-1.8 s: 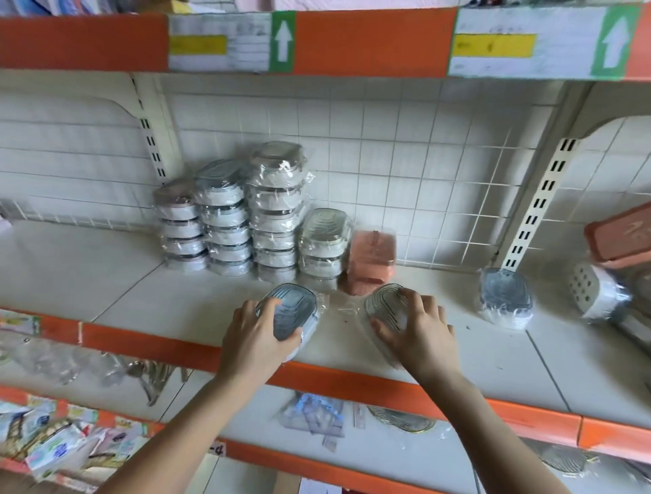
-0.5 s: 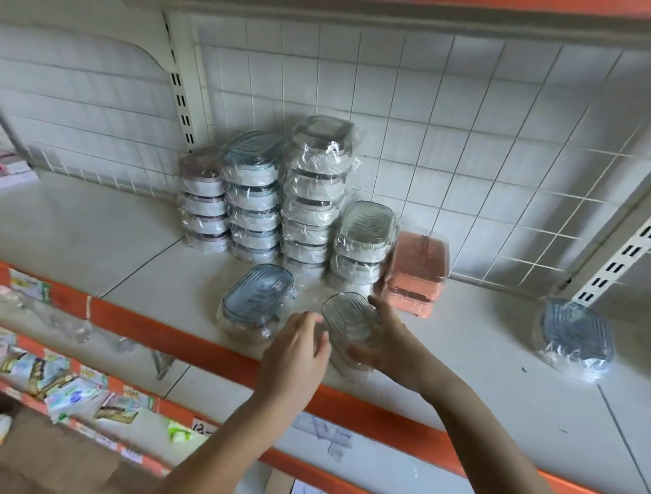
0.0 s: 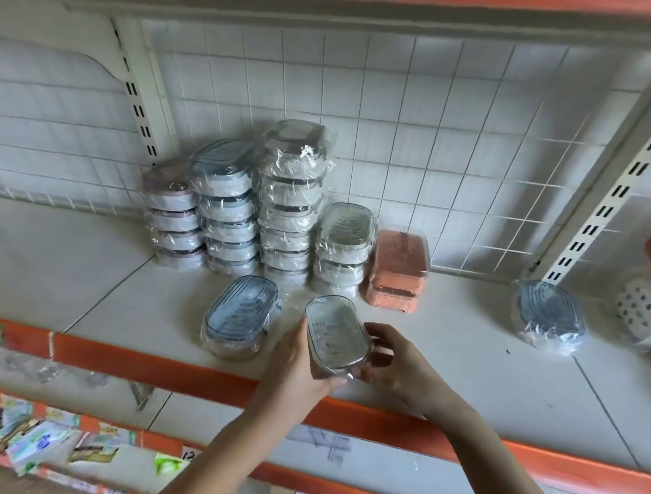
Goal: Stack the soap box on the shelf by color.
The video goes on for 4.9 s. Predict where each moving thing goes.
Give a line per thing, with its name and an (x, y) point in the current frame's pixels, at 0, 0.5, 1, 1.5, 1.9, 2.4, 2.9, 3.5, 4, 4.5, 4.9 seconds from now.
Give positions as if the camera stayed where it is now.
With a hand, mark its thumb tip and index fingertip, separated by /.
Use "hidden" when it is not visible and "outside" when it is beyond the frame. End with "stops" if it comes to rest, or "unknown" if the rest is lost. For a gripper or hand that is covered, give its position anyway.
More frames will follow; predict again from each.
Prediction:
green-lidded oval soap box: (337, 334) (343, 286) (358, 226) (352, 211) stops
blue-lidded oval soap box: (241, 316) (241, 316) (241, 316) (241, 316) (241, 316) (241, 316) (222, 306) (225, 306) (190, 280) (131, 196) (162, 139)
left hand: (349, 379)/(312, 310) (337, 338)/(316, 261) (342, 253)/(340, 213) (325, 248)/(331, 219) (325, 250)/(333, 221) (269, 264)/(279, 248) (227, 309)/(226, 292) (220, 322)/(230, 291) (193, 322)/(188, 268) (139, 242)/(125, 193) (160, 174)/(158, 125)
right hand: (349, 376)/(358, 331) (337, 330)/(371, 289) (365, 251)/(385, 228) (356, 229)/(378, 210) (356, 225)/(377, 208) (349, 248)/(346, 238) (228, 322)/(268, 297) (228, 341)/(272, 288) (193, 321)/(247, 262) (143, 239)/(185, 188) (166, 151)/(203, 116)

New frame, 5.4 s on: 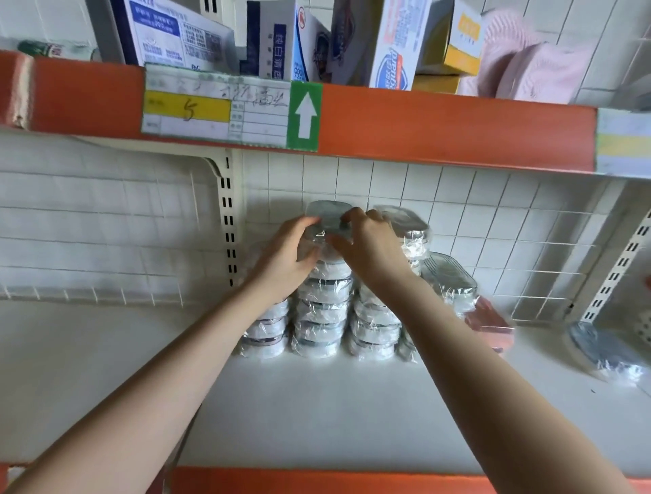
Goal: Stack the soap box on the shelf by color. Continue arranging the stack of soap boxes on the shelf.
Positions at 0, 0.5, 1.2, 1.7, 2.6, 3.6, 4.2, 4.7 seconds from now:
left hand: (318, 249)/(319, 217) (323, 245)/(318, 210) (374, 342)/(381, 333) (494, 387)/(501, 380) outside outside outside outside
right hand: (331, 235)/(346, 222) (340, 234)/(346, 221) (413, 340)/(415, 333) (563, 419)/(570, 415) outside outside outside outside

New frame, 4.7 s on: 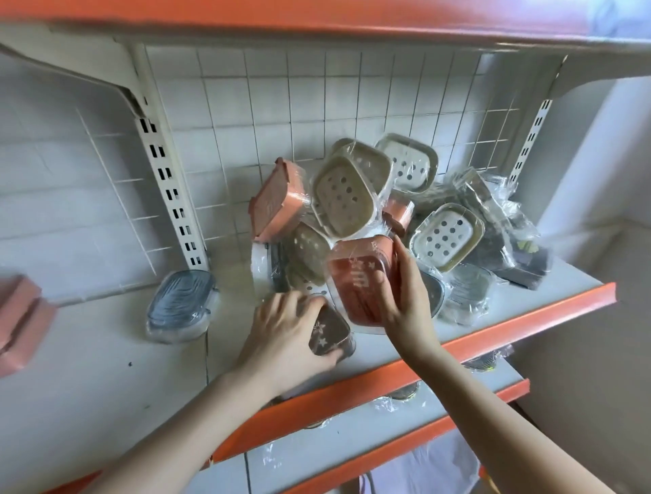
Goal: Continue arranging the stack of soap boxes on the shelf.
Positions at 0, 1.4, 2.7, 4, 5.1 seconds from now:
pink rectangular soap box: (361, 281) (224, 359) (49, 396) (11, 294) outside
grey rectangular soap box with yellow label: (325, 336) (119, 381) outside outside outside
left hand: (341, 352)/(321, 305) (157, 393)/(141, 329) outside outside outside
right hand: (377, 267)/(392, 236) (179, 361)/(219, 316) outside/(38, 349) outside/(13, 281) outside

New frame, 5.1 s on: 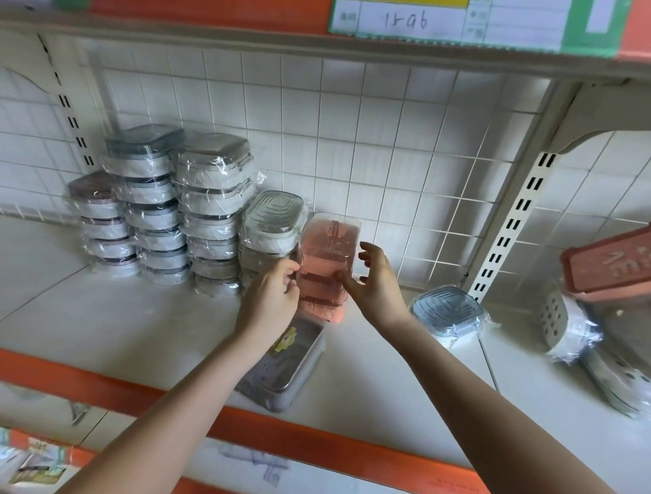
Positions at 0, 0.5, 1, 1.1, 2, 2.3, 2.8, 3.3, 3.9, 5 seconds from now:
grey rectangular soap box with yellow label: (284, 360) (288, 356) (333, 349) (352, 352) (376, 300) (375, 293) (369, 298) stops
pink rectangular soap box: (610, 263) (610, 263) (610, 263) (610, 263) (610, 263) (610, 263) (610, 263) (610, 263) (629, 259) (616, 254)
left hand: (288, 284)/(298, 268) (257, 329)/(260, 333) (307, 358)/(300, 336) (335, 371)/(320, 338) (371, 337)/(365, 309) (369, 347)/(366, 325) (407, 341)/(417, 326) (502, 312)/(506, 295) (650, 305)/(647, 281) outside/(645, 251)
right hand: (339, 273)/(361, 245) (307, 362)/(320, 335) (317, 406)/(357, 326) (340, 412)/(378, 325) (379, 332)/(395, 308) (379, 322)/(393, 307) (442, 323)/(440, 314) (569, 331)/(572, 320) outside outside

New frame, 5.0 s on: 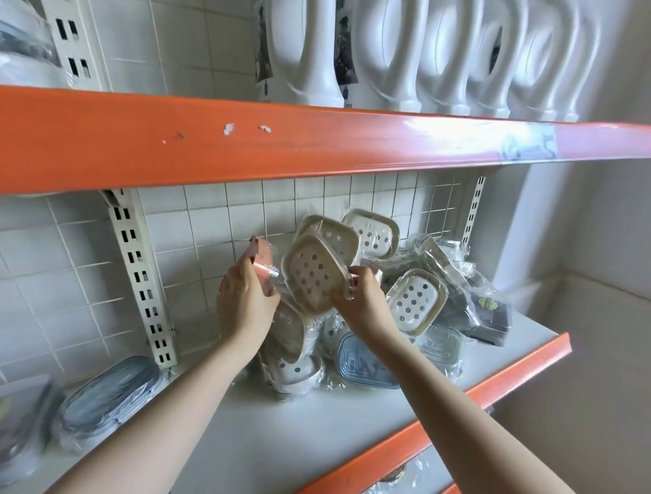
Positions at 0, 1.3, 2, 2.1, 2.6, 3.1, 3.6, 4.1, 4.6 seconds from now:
pink rectangular soap box: (260, 265) (128, 486) outside outside outside outside outside outside outside
purple-lidded oval soap box: (314, 273) (211, 414) (192, 438) (179, 450) (184, 433) (184, 437) (158, 459) outside outside
left hand: (273, 294)/(251, 263) (106, 421)/(108, 434) (85, 469)/(72, 445) (88, 471)/(69, 443) (144, 462)/(70, 446) (142, 472)/(66, 459) outside/(5, 476) outside outside
right hand: (331, 288)/(347, 269) (241, 447)/(227, 393) outside/(202, 440) (177, 491)/(192, 447) (155, 487)/(197, 436) (153, 483)/(197, 434) (143, 469)/(184, 420) outside/(46, 468) outside

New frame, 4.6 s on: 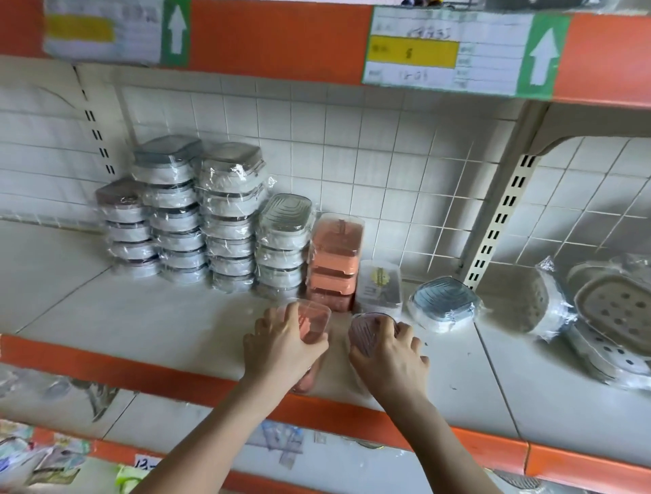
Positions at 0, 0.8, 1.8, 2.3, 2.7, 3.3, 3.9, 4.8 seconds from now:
pink rectangular soap box: (307, 336) (295, 342) (319, 285) (345, 230) (340, 223) stops
purple-lidded oval soap box: (368, 337) (372, 343) (376, 349) (376, 349) (376, 349) (376, 349) (376, 349) (379, 362)
left hand: (325, 332)/(297, 302) (288, 331)/(276, 313) (317, 317)/(293, 266) (331, 258)/(320, 212) (324, 243)/(314, 205) (321, 235)/(317, 208) (327, 320)/(339, 303) (344, 354)/(346, 338)
right hand: (352, 338)/(381, 322) (343, 345)/(350, 331) (310, 327)/(356, 275) (353, 249)/(371, 224) (350, 237)/(363, 215) (347, 235)/(364, 214) (368, 325)/(391, 309) (352, 372)/(391, 341)

